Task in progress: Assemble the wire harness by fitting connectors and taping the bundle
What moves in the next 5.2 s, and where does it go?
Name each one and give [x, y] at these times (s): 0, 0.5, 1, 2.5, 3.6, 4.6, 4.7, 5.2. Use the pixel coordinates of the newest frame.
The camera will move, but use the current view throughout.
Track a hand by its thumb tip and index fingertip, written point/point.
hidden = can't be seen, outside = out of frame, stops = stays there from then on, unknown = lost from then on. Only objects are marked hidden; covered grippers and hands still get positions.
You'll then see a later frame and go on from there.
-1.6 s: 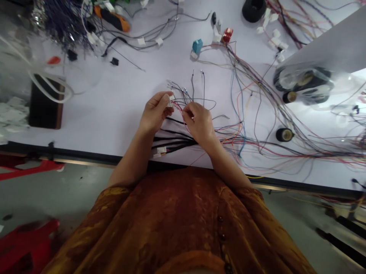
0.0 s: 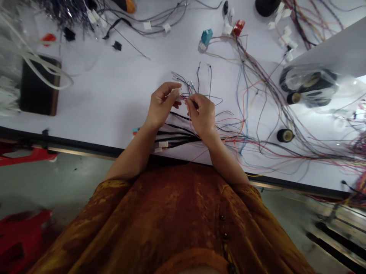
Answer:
small black connector: [225, 8] [225, 8] [225, 8] [225, 8] [225, 8] [225, 29] [226, 47] [223, 50]
left hand: [180, 89]/[181, 88] [186, 92]/[185, 92] [175, 86]/[179, 89] [179, 90]/[180, 91] [169, 92]/[167, 86] [172, 94]/[171, 92] stops
right hand: [187, 97]/[188, 108] [186, 99]/[187, 110] [204, 103]/[200, 103] [186, 101]/[186, 108] [232, 60]/[226, 56] [234, 46]/[226, 45] [235, 62]/[227, 60] [303, 103]/[294, 103]

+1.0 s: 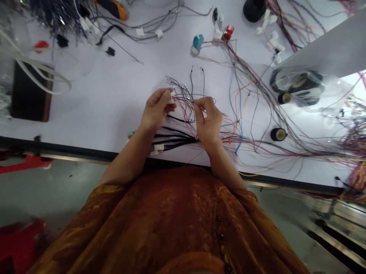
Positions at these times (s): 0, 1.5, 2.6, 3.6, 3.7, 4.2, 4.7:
small black connector: [215, 14] [215, 14] [215, 14] [215, 34] [217, 51] [214, 54] [214, 54]
left hand: [169, 89]/[173, 92] [173, 93]/[174, 93] [163, 95]/[161, 89] [166, 96]/[165, 95] stops
right hand: [197, 105]/[193, 105] [180, 103]/[180, 111] [223, 63]/[218, 59] [225, 50]/[217, 49] [226, 64]/[219, 63] [293, 102]/[285, 102] [303, 104]/[299, 100]

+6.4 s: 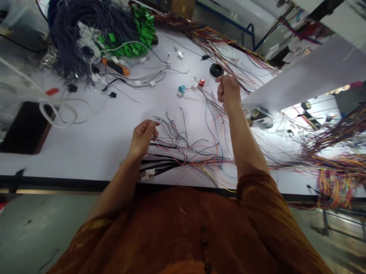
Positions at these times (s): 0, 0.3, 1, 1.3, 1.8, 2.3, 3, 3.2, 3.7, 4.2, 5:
small black connector: [205, 57] [168, 83] [155, 129] [157, 132] [158, 132] [157, 139] [159, 142] [160, 144] [164, 143] [165, 138] [162, 127]
white plastic connector: hidden hidden hidden [151, 141] [151, 141] [149, 147] [149, 148] [148, 151] [153, 150] [154, 148] [158, 137]
left hand: [156, 121]/[159, 126] [157, 121]/[160, 124] [153, 120]/[154, 130] [158, 123]/[156, 130] [161, 130]/[160, 131] [162, 135]/[161, 139] [163, 138]/[161, 140] [165, 143]/[163, 144] [168, 141]/[166, 142] [167, 137]/[166, 141] [163, 123]/[162, 125]
right hand: [224, 72]/[219, 80] [180, 96]/[180, 102] [181, 133]/[178, 138] [187, 137]/[185, 138] [187, 140]/[190, 139] [196, 135]/[197, 134] [213, 97]/[205, 110] [209, 101]/[205, 109] [192, 129]/[190, 129] [187, 116]/[187, 117] [174, 113]/[177, 113]

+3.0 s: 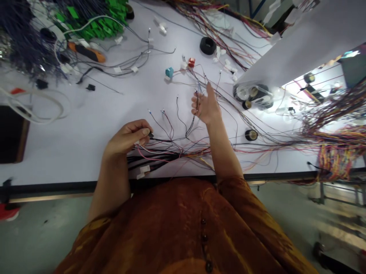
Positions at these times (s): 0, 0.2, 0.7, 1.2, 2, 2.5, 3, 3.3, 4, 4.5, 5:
small black connector: [150, 135] [151, 138] [156, 136] [156, 131] [151, 119] [144, 117] [145, 118] [145, 119] [150, 120] [139, 121] [128, 123]
white plastic connector: [137, 144] [136, 147] [142, 145] [143, 143] [146, 131] [141, 131] [141, 131] [141, 131] [144, 132] [138, 131] [137, 128]
left hand: [151, 131]/[150, 133] [153, 137]/[153, 137] [156, 134]/[156, 135] [156, 130]/[156, 133] [149, 114]/[149, 116] [139, 110]/[144, 117] [139, 109]/[146, 118] [139, 110]/[146, 118] [145, 112]/[151, 121] [134, 110]/[139, 113] [133, 112]/[129, 110]
right hand: [204, 78]/[196, 95] [200, 83]/[197, 94] [185, 117]/[182, 118] [178, 104]/[178, 105] [160, 101]/[163, 101] [156, 120]/[157, 116] [160, 117]/[162, 119] [159, 118]/[161, 120] [157, 121]/[159, 128] [150, 126]/[152, 131] [143, 136]/[141, 135]

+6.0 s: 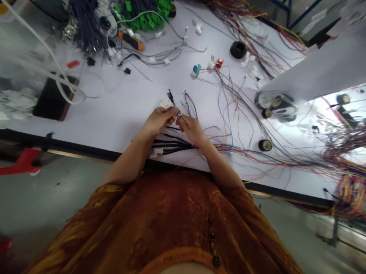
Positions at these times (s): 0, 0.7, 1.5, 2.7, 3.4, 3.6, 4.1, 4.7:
black tape roll with yellowish core: [265, 145] [265, 145] [265, 145] [265, 145] [264, 144] [250, 116] [189, 114] [187, 110]
small black connector: [170, 96] [171, 94] [173, 93] [155, 94] [151, 97] [151, 96] [155, 98] [153, 95]
white plastic connector: [165, 104] [170, 100] [169, 102] [157, 107] [152, 107] [155, 107] [160, 112] [156, 106]
left hand: [180, 108]/[177, 114] [181, 111]/[176, 119] [183, 112]/[177, 120] [173, 112]/[169, 118] [169, 114]/[167, 118] [171, 114]/[170, 119] [176, 117]/[174, 120] [173, 114]/[169, 117]
right hand: [180, 116]/[179, 123] [168, 93]/[175, 98] [165, 81]/[173, 90] [182, 126]/[179, 128] [268, 141]/[268, 137] [248, 119]/[254, 111] [189, 108]/[189, 105] [188, 101]/[189, 103]

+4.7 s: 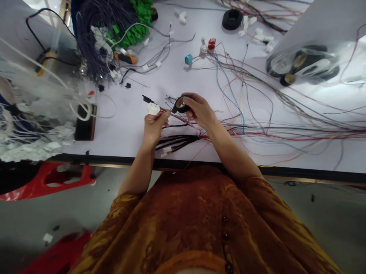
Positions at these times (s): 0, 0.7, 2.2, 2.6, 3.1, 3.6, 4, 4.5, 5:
multicolored wire harness with black taped branches: [203, 136] [202, 137] [207, 134] [207, 134] [205, 133] [206, 134] [208, 134] [205, 129] [202, 130]
black tape roll with yellowish core: [183, 104] [173, 119] [196, 117] [181, 123] [189, 108] [199, 118] [187, 128] [184, 132] [180, 111]
small black connector: [147, 99] [147, 97] [146, 96] [151, 82] [168, 144] [148, 100] [152, 78] [147, 85] [166, 147]
white plastic connector: [153, 109] [153, 103] [155, 104] [158, 91] [177, 148] [153, 107] [160, 87] [156, 95] [173, 148]
left hand: [171, 112]/[169, 115] [170, 105]/[170, 113] [183, 108]/[181, 115] [187, 108]/[185, 114] [186, 124]/[185, 126] [189, 114]/[183, 117] [187, 110]/[181, 115] [190, 112]/[187, 114] [187, 126]/[190, 126]
right hand: [180, 95]/[183, 96] [175, 137]/[172, 130] [196, 113]/[194, 110] [185, 129]/[182, 127] [186, 106]/[187, 105] [200, 112]/[198, 111] [185, 131]/[186, 121] [186, 126]/[184, 131] [179, 111]/[186, 116]

